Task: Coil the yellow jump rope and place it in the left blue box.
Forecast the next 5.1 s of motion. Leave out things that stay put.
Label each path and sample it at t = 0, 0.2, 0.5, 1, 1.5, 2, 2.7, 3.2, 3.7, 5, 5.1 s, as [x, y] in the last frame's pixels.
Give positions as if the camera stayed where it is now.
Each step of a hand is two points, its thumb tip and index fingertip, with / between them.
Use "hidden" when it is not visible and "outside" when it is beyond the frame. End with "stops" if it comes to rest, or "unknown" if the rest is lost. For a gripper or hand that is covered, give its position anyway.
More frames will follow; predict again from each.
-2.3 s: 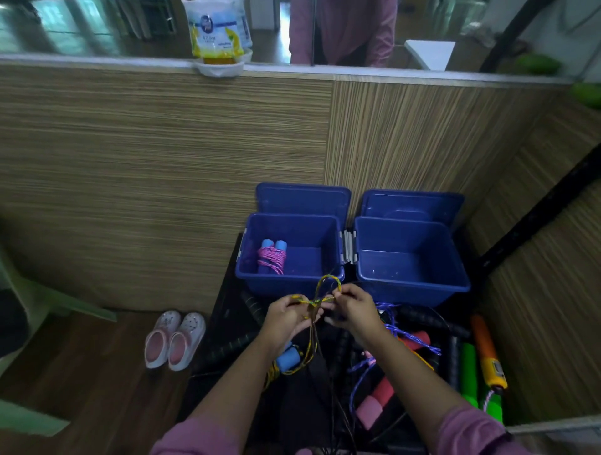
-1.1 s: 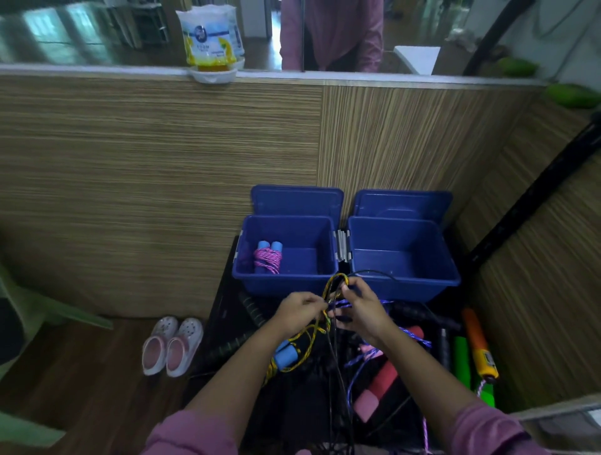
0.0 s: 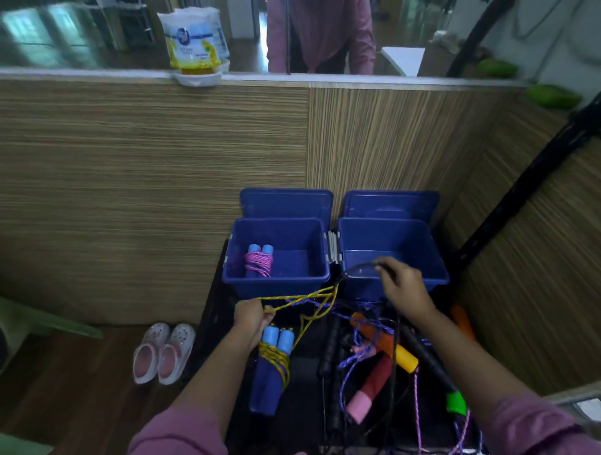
yellow jump rope with blue handles: [274, 358] [293, 342] [295, 336] [307, 332] [317, 329] [317, 327] [314, 329] stops
black jump rope with plain black handles: [418, 345] [408, 331] [379, 302] [371, 290] [378, 284] [366, 271] [359, 249] [363, 249] [372, 253] [371, 248] [371, 245]
left hand: [260, 308]/[264, 298] [259, 305]/[263, 298] [255, 312]/[261, 306] [332, 263]/[331, 257] [337, 273]/[336, 273] [343, 271]/[343, 270] [335, 262]/[328, 255] [350, 275]/[330, 250] [360, 283]/[352, 253] [337, 296]/[325, 286] [329, 301]/[323, 287]
right hand: [380, 269]/[375, 265] [402, 220]/[397, 216] [405, 167]/[398, 165] [384, 171]/[376, 171] [424, 206]/[419, 206] [352, 268]/[347, 264] [362, 229]/[366, 236] [370, 229]/[372, 234] [375, 230]/[375, 234] [387, 225]/[383, 232] [403, 217]/[398, 222]

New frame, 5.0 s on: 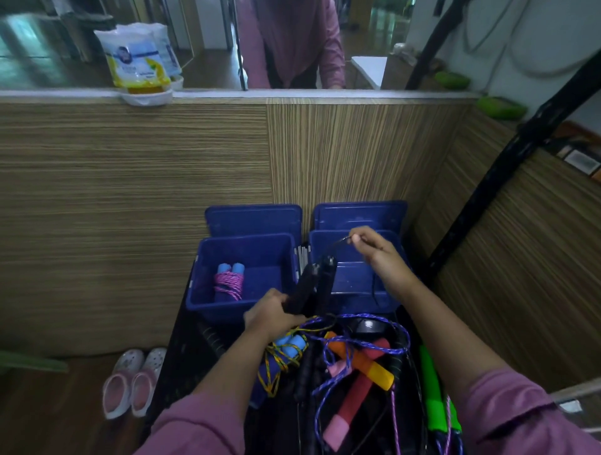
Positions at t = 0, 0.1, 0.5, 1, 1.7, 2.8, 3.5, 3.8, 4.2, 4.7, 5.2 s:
yellow jump rope with blue handles: [280, 358] [280, 358] [277, 356] [276, 358] [257, 346] [198, 367] [181, 345] [213, 304] [225, 290] [220, 286] [200, 321]
black jump rope with plain black handles: [314, 285] [319, 278] [337, 312] [314, 318] [304, 353] [304, 353] [268, 362] [240, 406] stops
left hand: [307, 316]/[295, 306] [299, 322]/[293, 308] [279, 364]/[254, 348] [276, 396]/[254, 366] [248, 352]/[248, 329] [192, 386]/[205, 333] [184, 370]/[182, 316] [220, 323]/[212, 277] [230, 305]/[223, 274] [237, 291]/[223, 264] [205, 330]/[192, 298]
right hand: [351, 242]/[348, 249] [366, 233]/[362, 239] [355, 271]/[355, 278] [330, 312]/[330, 304] [272, 380]/[269, 322] [250, 371]/[268, 331] [296, 343]/[301, 345] [251, 340]/[260, 317] [242, 304]/[233, 307] [256, 303]/[255, 320] [324, 292]/[326, 294]

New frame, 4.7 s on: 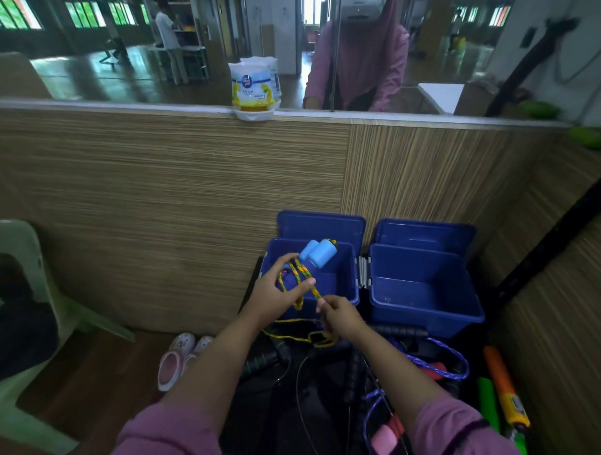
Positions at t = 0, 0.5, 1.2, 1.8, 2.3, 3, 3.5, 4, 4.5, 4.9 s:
yellow jump rope with blue handles: [300, 274] [276, 303] [303, 273] [318, 260] [302, 261] [298, 291] [306, 314] [266, 260] [297, 320] [293, 288]
left hand: [314, 282]/[303, 257] [281, 312]/[266, 285] [311, 282]/[303, 247] [316, 253]/[322, 239] [302, 251]/[307, 246] [303, 284]/[300, 263] [310, 318]/[322, 285] [276, 264]/[259, 244] [296, 316]/[300, 295] [300, 292]/[299, 261]
right hand: [321, 299]/[320, 314] [385, 301]/[386, 303] [301, 309]/[306, 281] [294, 309]/[301, 293] [340, 292]/[343, 306] [306, 284]/[316, 281] [325, 289]/[322, 289] [310, 318]/[314, 330] [305, 283]/[310, 286] [327, 300]/[324, 310]

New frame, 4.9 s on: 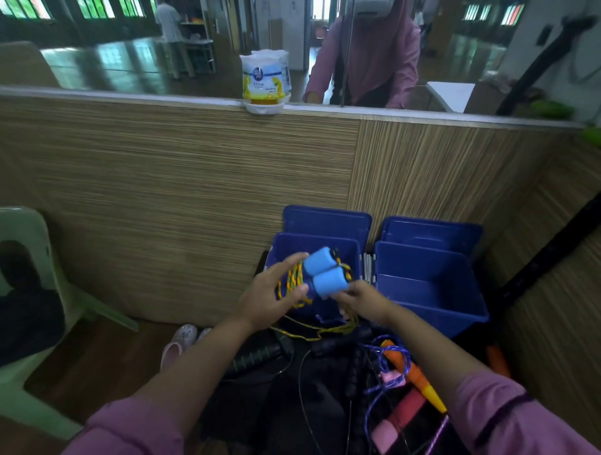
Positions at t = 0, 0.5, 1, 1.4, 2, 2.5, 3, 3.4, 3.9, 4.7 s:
yellow jump rope with blue handles: [299, 281] [267, 267] [299, 318] [280, 260] [287, 323] [284, 263] [284, 292] [303, 314] [312, 313] [304, 312]
left hand: [306, 285]/[306, 255] [273, 265]/[258, 248] [306, 335]/[311, 289] [291, 265]/[273, 236] [288, 334]/[297, 293] [294, 271]/[280, 239] [291, 302]/[277, 269] [302, 336]/[303, 293] [311, 335]/[326, 290] [305, 327]/[313, 287]
right hand: [332, 295]/[329, 304] [304, 307]/[313, 316] [326, 282]/[329, 287] [318, 294]/[317, 312] [309, 282]/[316, 290] [323, 289]/[326, 305] [310, 298]/[309, 298] [316, 287]/[320, 291] [324, 280]/[330, 281] [327, 280]/[332, 287]

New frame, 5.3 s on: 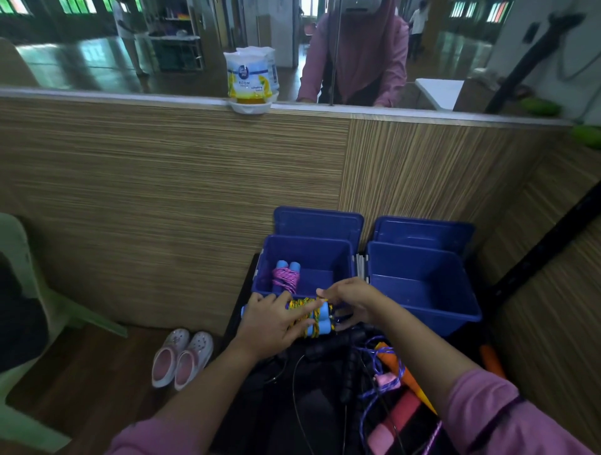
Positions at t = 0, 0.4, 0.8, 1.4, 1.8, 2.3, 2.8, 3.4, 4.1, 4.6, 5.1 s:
yellow jump rope with blue handles: [304, 317] [303, 310] [302, 302] [300, 308] [301, 309] [308, 308] [300, 307] [312, 291] [316, 261] [309, 271] [310, 278]
left hand: [311, 316]/[320, 294] [315, 301]/[311, 289] [309, 289]/[307, 269] [319, 295]/[301, 284] [318, 293]/[300, 285] [311, 289]/[319, 274] [291, 282]/[298, 274] [301, 264]/[300, 269] [287, 264]/[283, 261] [289, 278]/[279, 262] [287, 277]/[279, 266]
right hand: [313, 295]/[321, 300] [320, 289]/[323, 292] [328, 276]/[331, 279] [315, 282]/[316, 285] [312, 278]/[313, 283] [325, 291]/[324, 288] [311, 297]/[310, 300] [299, 320]/[322, 265] [309, 278]/[328, 249] [303, 289]/[323, 261] [300, 295]/[323, 277]

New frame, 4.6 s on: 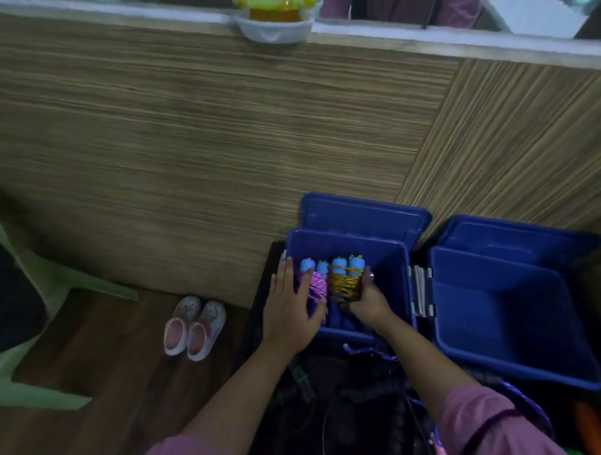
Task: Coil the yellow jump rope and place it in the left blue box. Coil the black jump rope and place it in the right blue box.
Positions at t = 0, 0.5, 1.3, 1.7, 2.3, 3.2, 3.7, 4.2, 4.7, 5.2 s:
black jump rope with green-ringed handles: [295, 385] [295, 385] [282, 377] [259, 379] [265, 380] [278, 389] [298, 335] [364, 261] [339, 273] [273, 256]
left hand: [322, 301]/[306, 271] [319, 300]/[307, 277] [264, 416]/[270, 380] [236, 396]/[227, 390] [268, 391]/[241, 380] [271, 419]/[254, 365] [299, 374]/[300, 326] [391, 300]/[402, 295] [349, 260]/[370, 266] [292, 262]/[306, 260]
right hand: [336, 306]/[362, 266] [332, 310]/[360, 283] [298, 404]/[287, 378] [290, 417]/[286, 397] [272, 444]/[279, 375] [304, 403]/[299, 400] [328, 321]/[323, 328] [406, 270]/[405, 296] [359, 353]/[366, 392] [409, 368]/[453, 403]

